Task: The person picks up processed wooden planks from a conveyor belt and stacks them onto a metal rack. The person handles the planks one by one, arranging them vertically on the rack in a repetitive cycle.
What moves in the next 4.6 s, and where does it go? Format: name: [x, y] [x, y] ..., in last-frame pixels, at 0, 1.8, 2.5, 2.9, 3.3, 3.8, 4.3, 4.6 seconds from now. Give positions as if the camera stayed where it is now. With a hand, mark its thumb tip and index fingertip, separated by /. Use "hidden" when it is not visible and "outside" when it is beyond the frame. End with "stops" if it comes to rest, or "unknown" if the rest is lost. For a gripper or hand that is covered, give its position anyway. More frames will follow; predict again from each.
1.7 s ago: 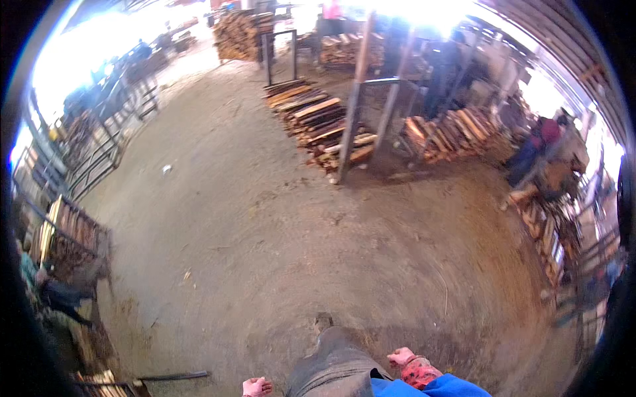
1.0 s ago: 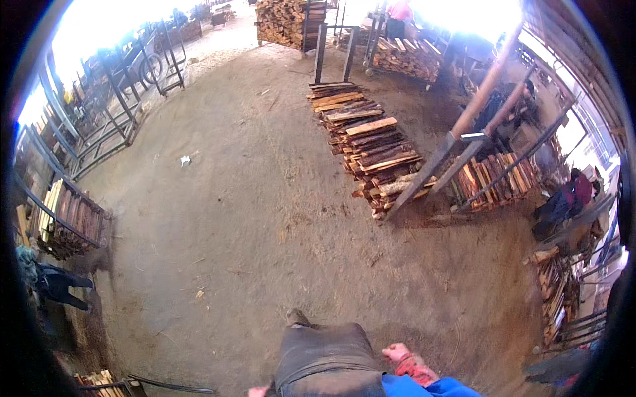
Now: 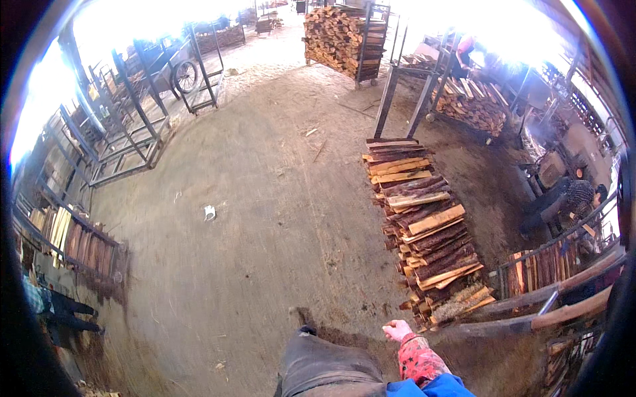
left hand: [277, 396]/outside [236, 167]/[236, 170] [271, 148]/[270, 153] [287, 123]/[284, 125] [323, 90]/[321, 92] [333, 100]/[328, 102] [376, 93]/[374, 94] [401, 92]/[400, 93]
right hand: [384, 329]/[385, 329] [333, 178]/[334, 182] [350, 133]/[350, 137] [355, 130]/[355, 134] [360, 113]/[361, 119] [382, 111]/[381, 117] [393, 119]/[388, 121] [406, 125]/[403, 127]

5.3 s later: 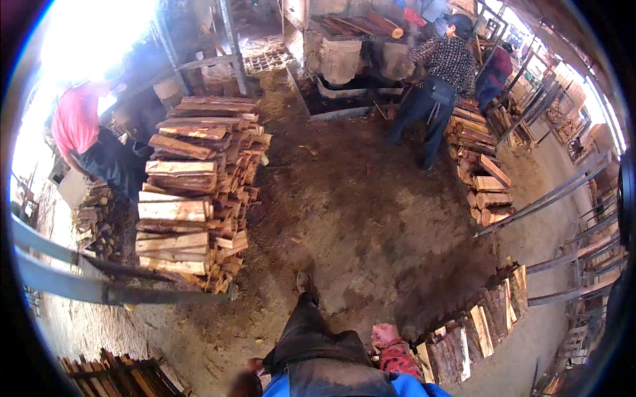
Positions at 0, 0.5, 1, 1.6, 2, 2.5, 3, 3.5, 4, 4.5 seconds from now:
narrow orange-faced wood slab: hidden [351, 26] [351, 26] [351, 26] [351, 26] [351, 26] [351, 26] [342, 34] [335, 29] [330, 30]
left hand: [258, 356]/[257, 355] [273, 250]/[273, 254] [293, 247]/[292, 252] [293, 180]/[296, 183] [300, 114]/[302, 119] [308, 109]/[307, 115] [318, 71]/[317, 73] [329, 62]/[327, 65] [334, 52]/[331, 55] [333, 49]/[324, 52]
right hand: [373, 327]/[373, 330] [383, 318]/[382, 323] [406, 250]/[406, 253] [393, 195]/[393, 200] [386, 169]/[386, 175] [363, 108]/[365, 112] [357, 76]/[361, 77] [360, 59]/[365, 51] [346, 56]/[352, 52] [342, 50]/[345, 49]

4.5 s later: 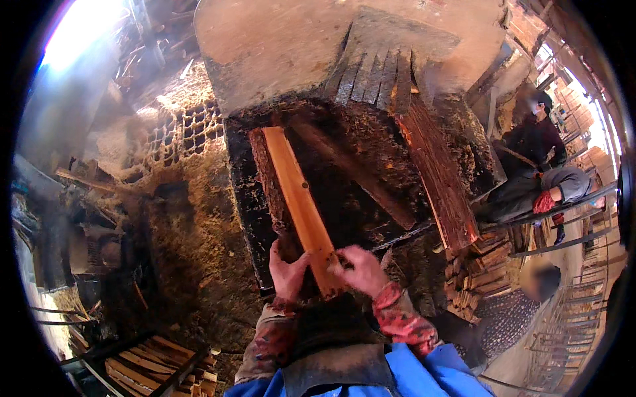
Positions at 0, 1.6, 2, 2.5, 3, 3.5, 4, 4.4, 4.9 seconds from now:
narrow orange-faced wood slab: [302, 208] [294, 176] [294, 176] [294, 176] hidden hidden hidden hidden hidden
dark brown bark slab: [354, 173] [313, 148] [310, 175] [302, 192] [302, 192] [302, 192] [302, 192] hidden hidden
rough yellow-orange wood slab: hidden [427, 120] [427, 120] [427, 120] [442, 154] [445, 165] [381, 195] [303, 190] [302, 188]
left hand: [308, 251]/[284, 239] [297, 236]/[273, 220] [292, 234]/[272, 220] [293, 233]/[271, 221] [287, 234]/[267, 222] [285, 234]/[265, 222] [291, 237]/[268, 223] [288, 232]/[270, 221] [296, 232]/[269, 220]
right hand: [333, 268]/[340, 251] [348, 201]/[357, 177] [322, 226]/[340, 202] [390, 231]/[408, 216] [444, 180]/[455, 171] [454, 204]/[467, 194] [387, 284]/[400, 275] [320, 253]/[333, 238] [351, 225]/[366, 197]

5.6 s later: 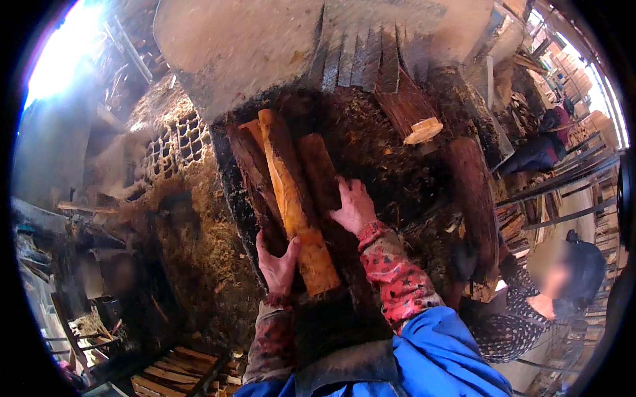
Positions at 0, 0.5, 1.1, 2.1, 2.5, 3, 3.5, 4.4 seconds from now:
wide reddish bark slab: [402, 107] [402, 107] [402, 107] [396, 186] [302, 193] [297, 195] stops
slim reddish bark slab: hidden hidden hidden hidden [349, 171] [332, 181] [338, 171] [323, 169]
right hand: [331, 211]/[342, 178] [363, 270]/[375, 248] [399, 177]/[411, 167] [420, 247]/[439, 232] [339, 259]/[359, 235] [358, 243]/[370, 220] [362, 241]/[374, 212] [424, 112]/[434, 109]

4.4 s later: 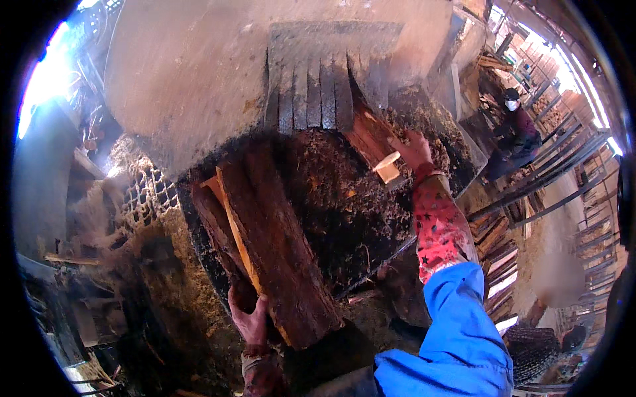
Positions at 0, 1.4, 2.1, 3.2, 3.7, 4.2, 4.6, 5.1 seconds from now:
thin ragged bark strip: [370, 137] [317, 255] [316, 251] [286, 211] stops
thin pale edging with bark: hidden hidden hidden [309, 216] [312, 198] [281, 223] stops
stack of pale sawn planks: hidden hidden hidden [367, 140] [367, 140] [367, 140] [367, 140] [394, 153]
left hand: [263, 296]/[235, 284] [271, 291]/[246, 277] [273, 294]/[246, 281] [267, 294]/[244, 281] [267, 294]/[243, 281] [260, 294]/[237, 283] [258, 296]/[240, 282] [366, 310]/[352, 288]
right hand: [392, 140]/[403, 134] [303, 331]/[301, 320] [322, 220]/[331, 208] [345, 278]/[349, 251] [352, 259]/[349, 240] [310, 297]/[310, 277] [354, 297]/[362, 280] [422, 156]/[433, 153]

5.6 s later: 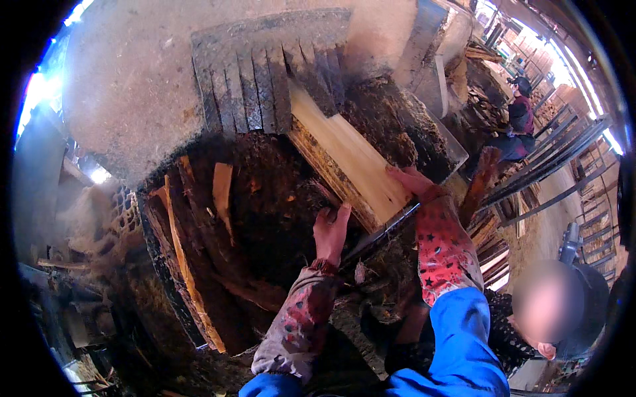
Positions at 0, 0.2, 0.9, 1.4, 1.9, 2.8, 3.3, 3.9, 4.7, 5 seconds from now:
stack of pale sawn planks: [348, 162] [359, 169] [362, 197] [364, 250] [369, 249] [349, 353] outside outside [483, 390] [506, 380]
left hand: [344, 205]/[331, 208] [363, 204]/[343, 208] [357, 232]/[340, 230] [371, 320]/[344, 299] [331, 273]/[353, 268] [310, 363]/[314, 351] [344, 390]/[338, 389] outside [473, 377]/[466, 379] [493, 372]/[490, 369]
right hand: [387, 168]/[390, 181] [398, 178]/[394, 188] [389, 228]/[384, 223] [388, 289]/[385, 278] [232, 186]/[231, 186] [352, 379]/[350, 355] outside outside outside [500, 389]/[494, 388]

